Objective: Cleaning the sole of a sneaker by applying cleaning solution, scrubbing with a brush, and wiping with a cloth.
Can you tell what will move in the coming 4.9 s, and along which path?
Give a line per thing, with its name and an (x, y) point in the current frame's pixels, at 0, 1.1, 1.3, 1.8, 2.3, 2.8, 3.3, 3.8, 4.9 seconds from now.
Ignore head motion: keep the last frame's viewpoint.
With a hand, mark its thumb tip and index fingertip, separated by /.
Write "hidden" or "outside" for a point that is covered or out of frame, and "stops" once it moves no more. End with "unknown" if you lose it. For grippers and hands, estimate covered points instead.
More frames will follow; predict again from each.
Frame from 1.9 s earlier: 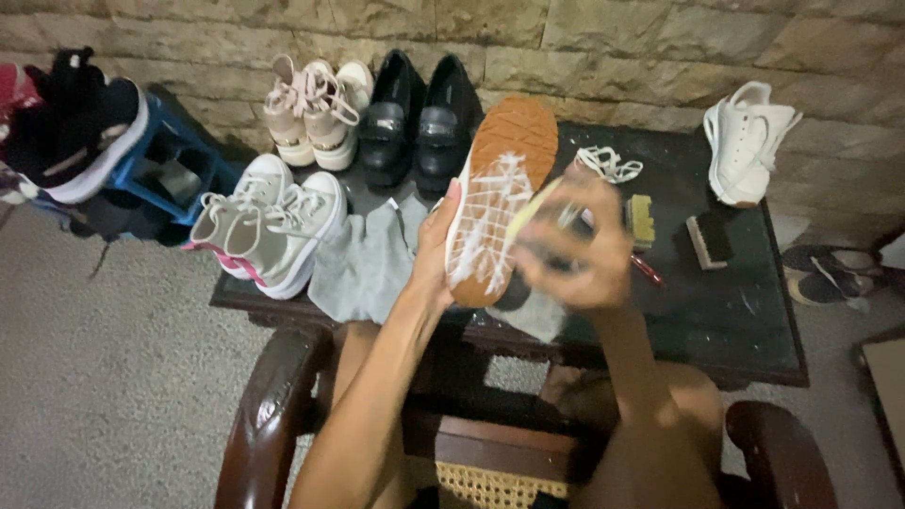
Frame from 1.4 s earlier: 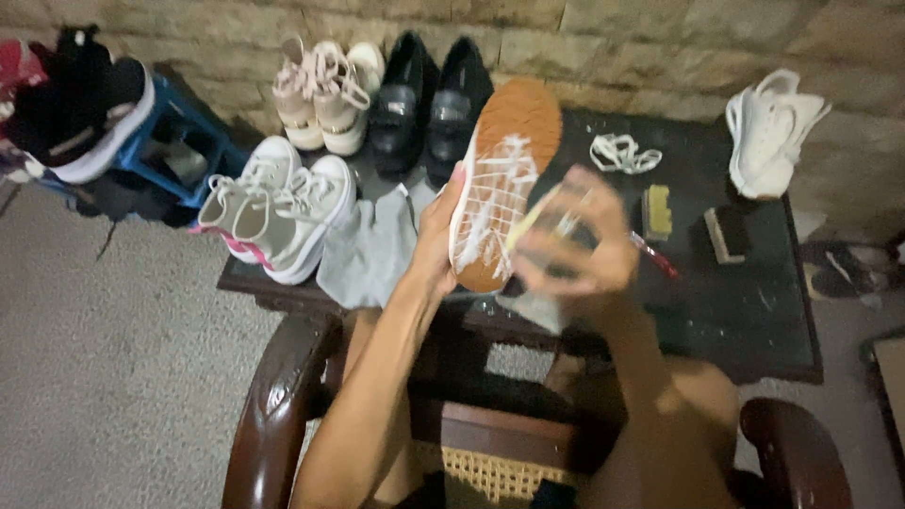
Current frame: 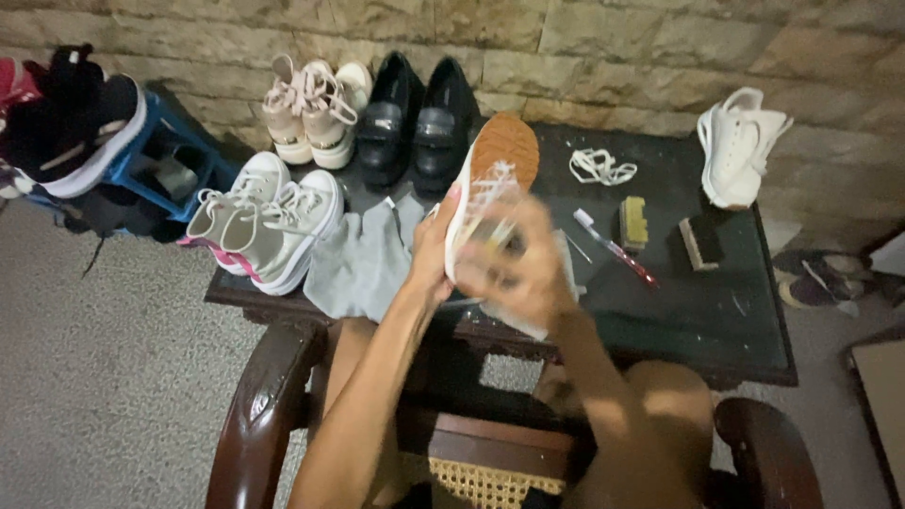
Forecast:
white sneaker with brown gum sole: (491, 195) (501, 201) (502, 210) (504, 207) (466, 188) (422, 174) stops
scrub brush with pale yellow bristles: (498, 240) (489, 256) (544, 211) (524, 231) (545, 216) (470, 270) (470, 269) (486, 267) (507, 265)
left hand: (461, 188)/(469, 220) (489, 197)/(485, 229) (478, 199)/(481, 227) (477, 196)/(483, 225) (421, 180)/(448, 192) (379, 177)/(414, 168) (384, 179)/(412, 168) (376, 174)/(404, 163) (377, 176)/(410, 169)
right hand: (461, 279)/(458, 256) (462, 284)/(461, 266) (504, 238)/(507, 216) (487, 261)/(490, 241) (550, 223)/(570, 193) (466, 283)/(467, 273) (472, 287)/(472, 278) (491, 278)/(486, 256) (499, 279)/(495, 257)

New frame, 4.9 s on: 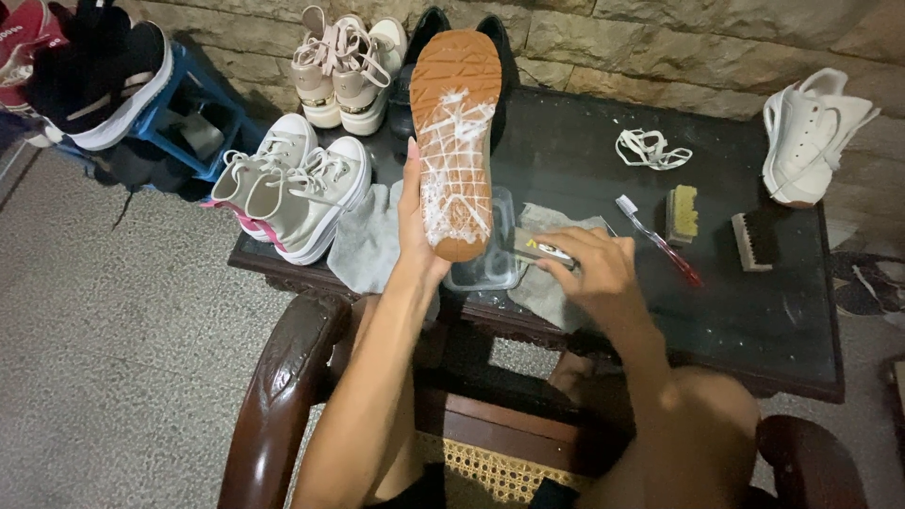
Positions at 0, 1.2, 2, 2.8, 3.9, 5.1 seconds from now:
white sneaker with brown gum sole: (455, 146) (523, 179) (550, 195) (532, 186) (547, 197) (551, 193)
scrub brush with pale yellow bristles: (544, 250) (595, 204) (582, 244) (565, 226) (579, 200) (604, 188)
left hand: (414, 144)/(447, 138) (482, 166)/(503, 173) (520, 176)/(530, 207) (499, 175)/(520, 188) (532, 185)/(525, 219) (519, 174)/(517, 214)
right hand: (534, 265)/(532, 242) (603, 223)/(613, 183) (534, 249)/(570, 199) (521, 264)/(586, 196) (527, 256)/(540, 211) (537, 236)/(563, 191)

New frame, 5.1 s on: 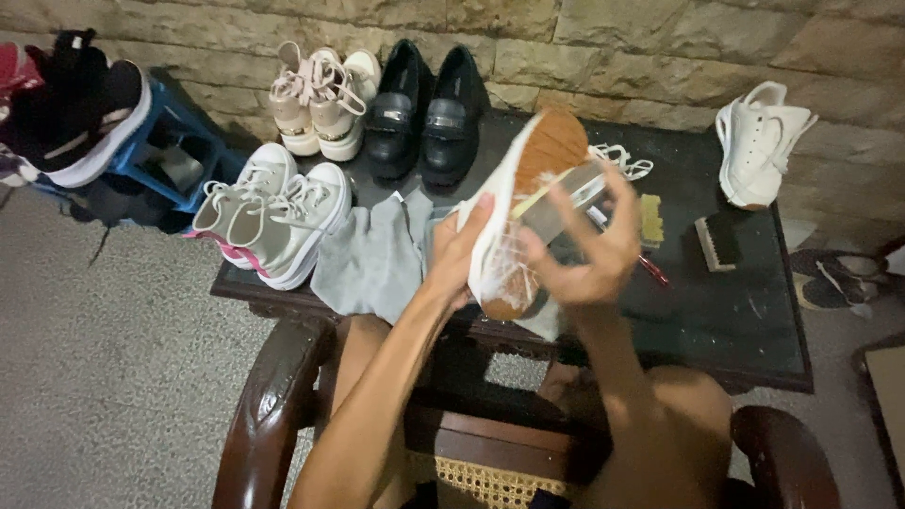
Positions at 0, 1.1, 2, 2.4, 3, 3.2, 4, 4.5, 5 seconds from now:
white sneaker with brown gum sole: (518, 209) (512, 196) (509, 194) (502, 191) (513, 198) (512, 190) (522, 204) (520, 204) (526, 193)
scrub brush with pale yellow bristles: (563, 202) (517, 253) (533, 266) (546, 255) (552, 235) (521, 255) (594, 197) (590, 196) (541, 232)
left hand: (486, 193)/(488, 231) (486, 185)/(496, 217) (476, 183)/(498, 195) (464, 183)/(494, 189) (474, 181)/(492, 213) (470, 189)/(484, 222) (481, 194)/(491, 230) (480, 202)/(494, 227) (499, 193)/(500, 228)
right hand: (506, 249)/(526, 206) (488, 289)/(498, 248) (511, 300)/(521, 256) (509, 301)/(526, 255) (511, 270)/(538, 225) (491, 276)/(516, 234) (543, 222)/(579, 184) (536, 225)/(573, 186) (507, 253)/(529, 218)

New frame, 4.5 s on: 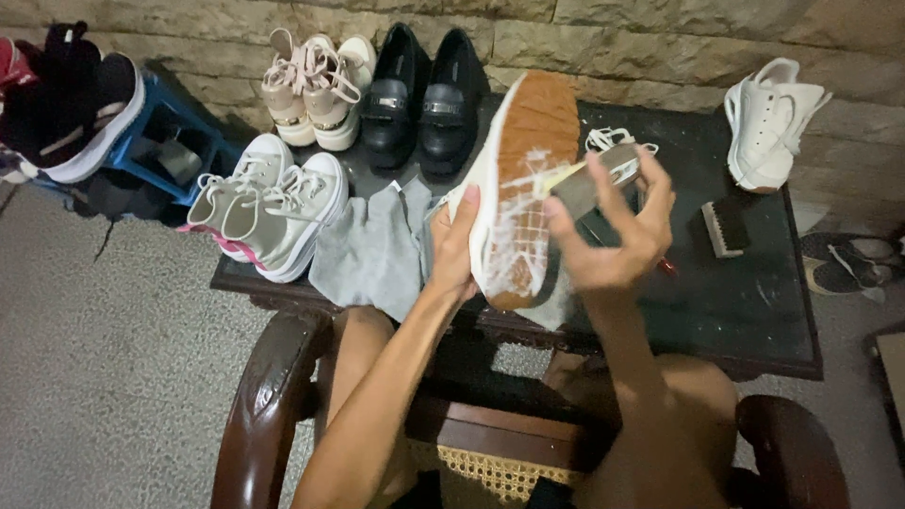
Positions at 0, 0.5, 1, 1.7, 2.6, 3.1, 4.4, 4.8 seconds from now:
scrub brush with pale yellow bristles: (591, 180) (540, 219) (577, 190) (548, 209) (573, 203) (550, 219) (537, 205) (550, 188)
left hand: (479, 188)/(493, 214) (498, 179)/(499, 214) (497, 179)/(500, 214) (497, 177)/(503, 208) (479, 172)/(489, 208) (492, 184)/(499, 217) (488, 188)/(497, 213) (499, 188)/(503, 216)
right hand: (535, 211)/(573, 169) (505, 240)/(527, 204) (538, 202)/(576, 164) (510, 233)/(539, 190) (535, 227)/(567, 186) (521, 227)/(547, 191) (498, 258)/(513, 206) (511, 238)/(526, 186)

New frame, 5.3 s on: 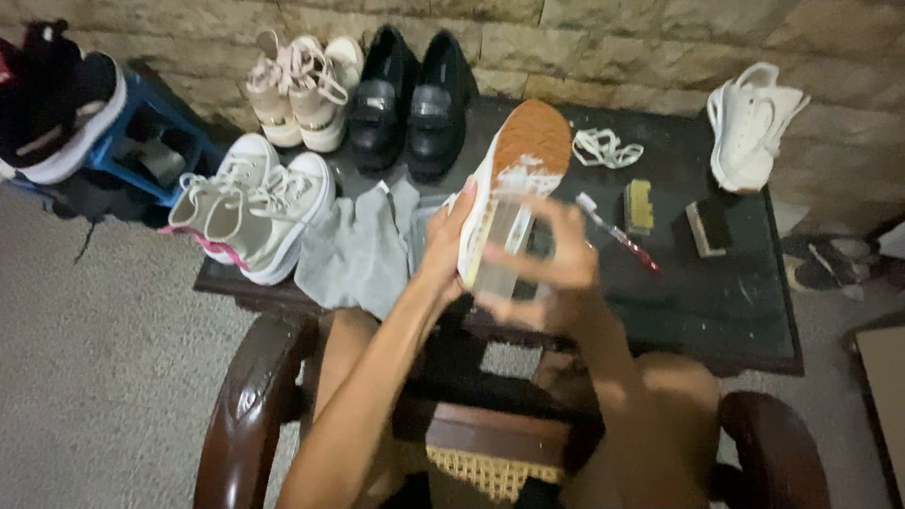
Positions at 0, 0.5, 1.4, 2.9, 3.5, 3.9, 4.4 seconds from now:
white sneaker with brown gum sole: (506, 184) (491, 191) (497, 198) (487, 182) (497, 181) (484, 180) (482, 183)
scrub brush with pale yellow bristles: (502, 247) (520, 212) (513, 211) (521, 218) (518, 222) (503, 251) (521, 221)
left hand: (480, 187)/(489, 214) (461, 174)/(480, 193) (475, 179)/(485, 203) (458, 169)/(472, 186) (464, 168)/(486, 183) (452, 170)/(474, 184) (442, 165)/(476, 179)
right hand: (483, 299)/(484, 248) (495, 269)/(501, 220) (479, 261)/(488, 213) (484, 270)/(492, 231) (484, 276)/(498, 229) (486, 294)/(488, 252) (490, 272)/(495, 230)

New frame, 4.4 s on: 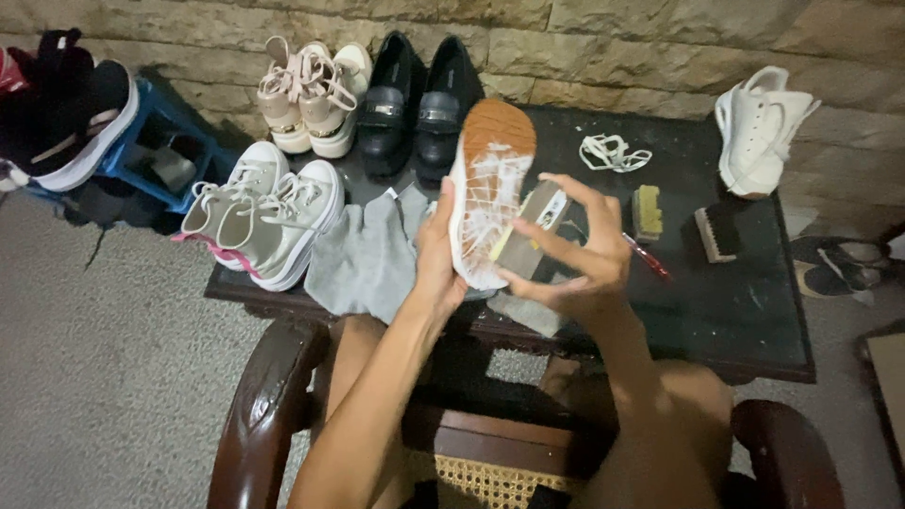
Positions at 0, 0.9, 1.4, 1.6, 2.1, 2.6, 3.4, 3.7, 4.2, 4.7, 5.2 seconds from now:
white sneaker with brown gum sole: (489, 192) (511, 200) (501, 190) (504, 194) (518, 219) (511, 197) (506, 209) (484, 197) (499, 207) (490, 204) (480, 199)
scrub brush with pale yellow bristles: (530, 230) (530, 222) (507, 266) (525, 256) (547, 212) (493, 282) (548, 226) (601, 256) (607, 283) (609, 277) (611, 272)
left hand: (450, 175)/(483, 188) (481, 189)/(494, 214) (470, 183)/(487, 204) (471, 188)/(484, 209) (496, 198)/(501, 226) (479, 192)/(486, 220) (472, 190)/(484, 210) (452, 177)/(483, 185) (466, 185)/(499, 192) (460, 185)/(489, 190) (448, 181)/(481, 184)
right hand: (499, 282)/(505, 240) (501, 270)/(504, 225) (487, 309)/(489, 265) (493, 301)/(499, 256) (510, 280)/(517, 233) (474, 311)/(479, 268) (526, 271)/(536, 220) (611, 224)/(595, 246) (591, 246)/(597, 268) (583, 245)/(576, 244) (529, 239)/(534, 213)

